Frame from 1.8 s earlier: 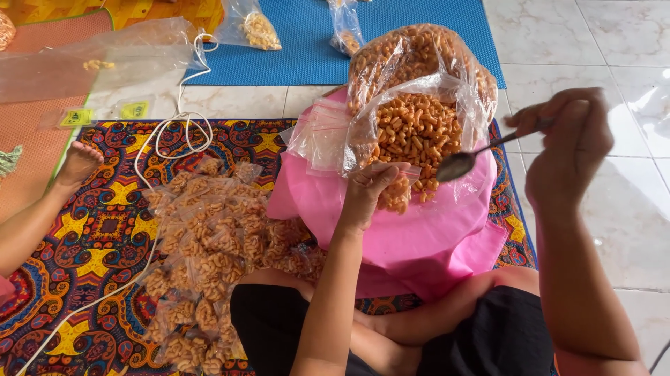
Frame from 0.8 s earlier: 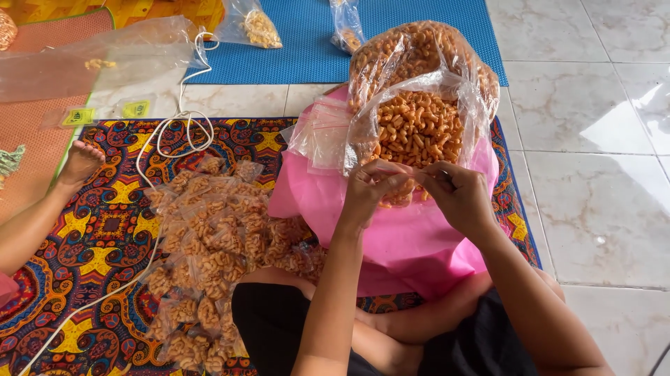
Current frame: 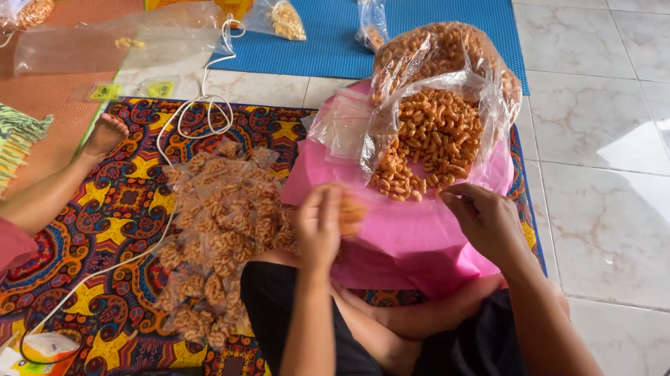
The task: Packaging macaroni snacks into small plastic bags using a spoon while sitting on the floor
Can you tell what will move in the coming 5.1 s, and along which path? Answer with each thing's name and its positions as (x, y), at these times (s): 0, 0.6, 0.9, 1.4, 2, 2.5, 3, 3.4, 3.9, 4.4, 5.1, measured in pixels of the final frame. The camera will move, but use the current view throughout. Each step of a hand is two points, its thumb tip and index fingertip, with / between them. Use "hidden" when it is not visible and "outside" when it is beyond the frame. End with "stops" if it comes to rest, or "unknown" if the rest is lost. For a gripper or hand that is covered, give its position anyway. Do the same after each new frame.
small clear plastic snack bag: hidden hidden (345, 139) (396, 185) (426, 170) (421, 199) (424, 205) (418, 210) (422, 224) (430, 233) (449, 223)
left hand: (340, 187)/(350, 189) (325, 142)/(318, 143) (340, 134)/(329, 136) (376, 180)/(375, 179) (416, 203)/(411, 197) (413, 207)/(413, 216) (423, 211)/(422, 214) (410, 211)/(400, 181) (439, 242)/(433, 205) (260, 287)/(232, 271) (113, 102)/(119, 109)
right hand: (449, 199)/(449, 197) (432, 217)/(433, 217) (429, 217)/(430, 215) (436, 193)/(432, 192) (432, 195)/(435, 195) (438, 198)/(438, 192) (442, 214)/(433, 217) (441, 229)/(444, 221) (447, 220)/(444, 226) (469, 240)/(463, 239) (490, 230)/(484, 233)

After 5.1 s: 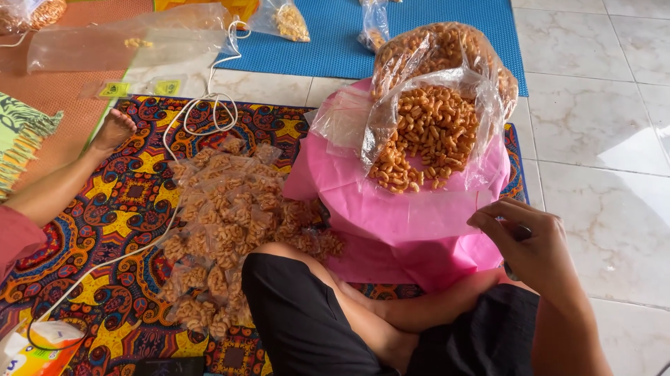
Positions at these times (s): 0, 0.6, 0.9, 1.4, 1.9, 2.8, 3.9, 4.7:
metal spoon: (515, 238) hidden hidden hidden (550, 232) hidden (499, 159) (444, 139)
small clear plastic snack bag: (441, 215) (448, 212) (448, 214) (456, 211) (489, 177) (438, 191) (407, 198) (395, 193)
left hand: (121, 96)/(126, 102) (120, 107)/(126, 104) (105, 92)/(119, 89) (143, 107)/(159, 102) (136, 103)/(150, 106) (263, 248)/(252, 225) (429, 216)/(400, 168) (410, 209)/(394, 163)
right hand: (480, 222)/(475, 225) (487, 224)/(480, 226) (485, 225)/(479, 228) (493, 218)/(490, 218) (527, 190)/(521, 191) (459, 208)/(452, 199) (516, 135)/(496, 141) (470, 148)/(453, 149)

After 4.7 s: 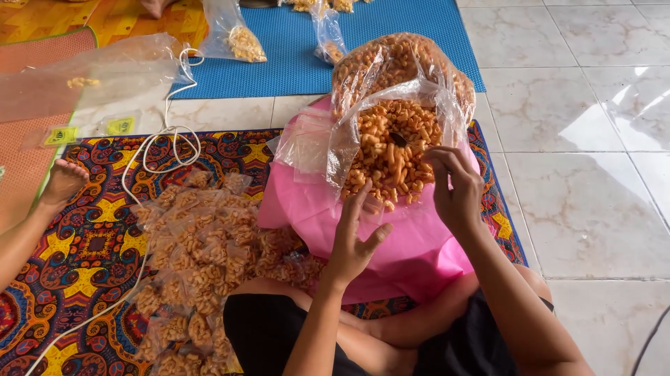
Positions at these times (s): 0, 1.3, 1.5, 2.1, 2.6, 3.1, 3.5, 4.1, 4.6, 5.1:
metal spoon: (417, 149) (462, 142) (456, 139) (420, 152) (426, 178) (418, 167) (442, 159) (403, 171) (420, 161) (423, 167)
small clear plastic snack bag: (375, 210) (384, 175) (389, 175) (388, 180) (360, 192) (369, 189) (372, 191) stops
left hand: (392, 226)/(370, 179) (403, 183)/(380, 143) (403, 179)/(381, 136) (406, 181)/(384, 144) (380, 190)/(354, 156) (390, 193)/(365, 161) (392, 196)/(367, 164) (394, 197)/(373, 165) (389, 195)/(367, 165) (394, 199)/(369, 170)
right hand: (443, 156)/(427, 158) (516, 133)/(506, 130) (502, 122)/(493, 114) (449, 127)/(432, 130) (482, 153)/(461, 161) (472, 155)/(455, 154) (509, 134)/(488, 138) (422, 142)/(407, 149) (466, 127)/(446, 136) (469, 155)/(451, 159)

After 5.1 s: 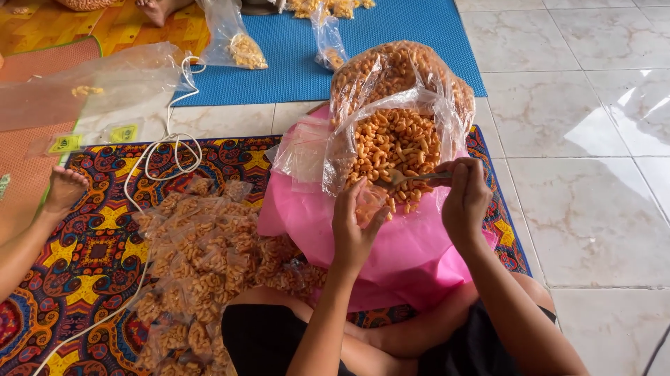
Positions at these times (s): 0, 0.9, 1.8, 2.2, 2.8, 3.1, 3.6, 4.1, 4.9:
metal spoon: (419, 178) (388, 191) (419, 187) (427, 182) (410, 175) (385, 182) (429, 177) (423, 195) (402, 187)
small clear plastic snack bag: (370, 205) (373, 208) (354, 206) (362, 209) (366, 210) stops
left hand: (390, 210)/(366, 181) (392, 209)/(369, 179) (364, 210)/(348, 181) (383, 211)/(359, 182) (388, 214)/(362, 182) (389, 213)/(364, 182) (384, 211)/(359, 180) (386, 211)/(355, 178) (389, 214)/(360, 179)
right hand: (465, 166)/(447, 170) (410, 172)/(399, 174) (463, 171)/(446, 178) (483, 171)/(464, 168) (445, 136)/(426, 141) (399, 154)/(385, 154) (467, 147)/(446, 153) (472, 182)/(451, 182) (438, 176)/(419, 178)

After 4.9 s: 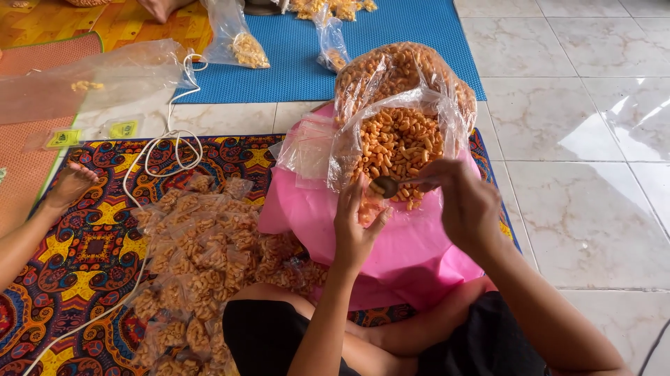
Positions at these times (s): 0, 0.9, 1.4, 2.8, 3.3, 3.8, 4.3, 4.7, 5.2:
metal spoon: (408, 182) (424, 177) hidden hidden hidden hidden (445, 217) (455, 188) hidden
small clear plastic snack bag: (372, 205) (369, 201) (376, 196) (389, 212) (386, 243) (230, 258) hidden hidden hidden
small clear plastic snack bag: hidden hidden hidden hidden hidden hidden hidden (312, 157) (362, 210)
left hand: (393, 209)/(364, 174) (391, 208)/(357, 171) (388, 206)/(357, 168) (402, 203)/(399, 197) (378, 226)/(394, 236) (217, 242)/(209, 240) (319, 144)/(300, 142) (305, 138)/(297, 138) (357, 206)/(355, 195)
right hand: (445, 171)/(426, 173) (479, 180)/(450, 179) (400, 209)/(404, 197) (414, 204)/(414, 205) (414, 227)/(417, 231) (449, 212)/(438, 210) (460, 194)/(439, 200) (498, 171)/(471, 180) (384, 209)/(383, 204)

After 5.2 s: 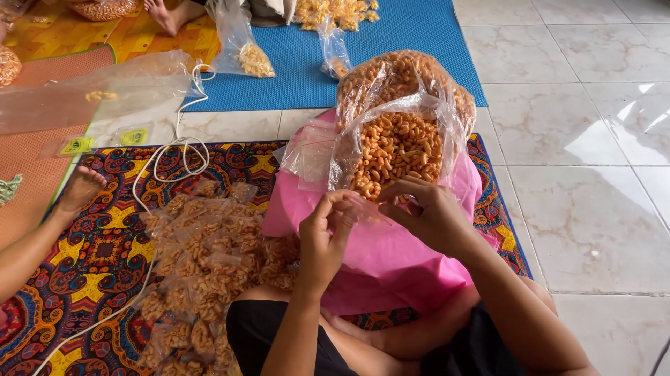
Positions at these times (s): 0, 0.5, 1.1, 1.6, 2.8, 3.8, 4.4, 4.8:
metal spoon: hidden hidden hidden hidden hidden (443, 173) (413, 158) (427, 159)
small clear plastic snack bag: (362, 210) (371, 203) (368, 204) (368, 204) (384, 220) (392, 221) (383, 219) (380, 218)
left hand: (356, 206)/(355, 195) (384, 211)/(381, 213) (384, 213)/(380, 219) (388, 216)/(387, 219) (379, 214)/(373, 200) (385, 215)/(398, 201) (372, 211)/(383, 196) (367, 206)/(378, 194)
right hand: (383, 209)/(382, 204) (395, 206)/(395, 203) (385, 226)/(386, 216) (397, 221)/(392, 215) (399, 226)/(404, 217) (450, 154)/(433, 158) (449, 154)/(435, 154) (467, 150)/(456, 151)

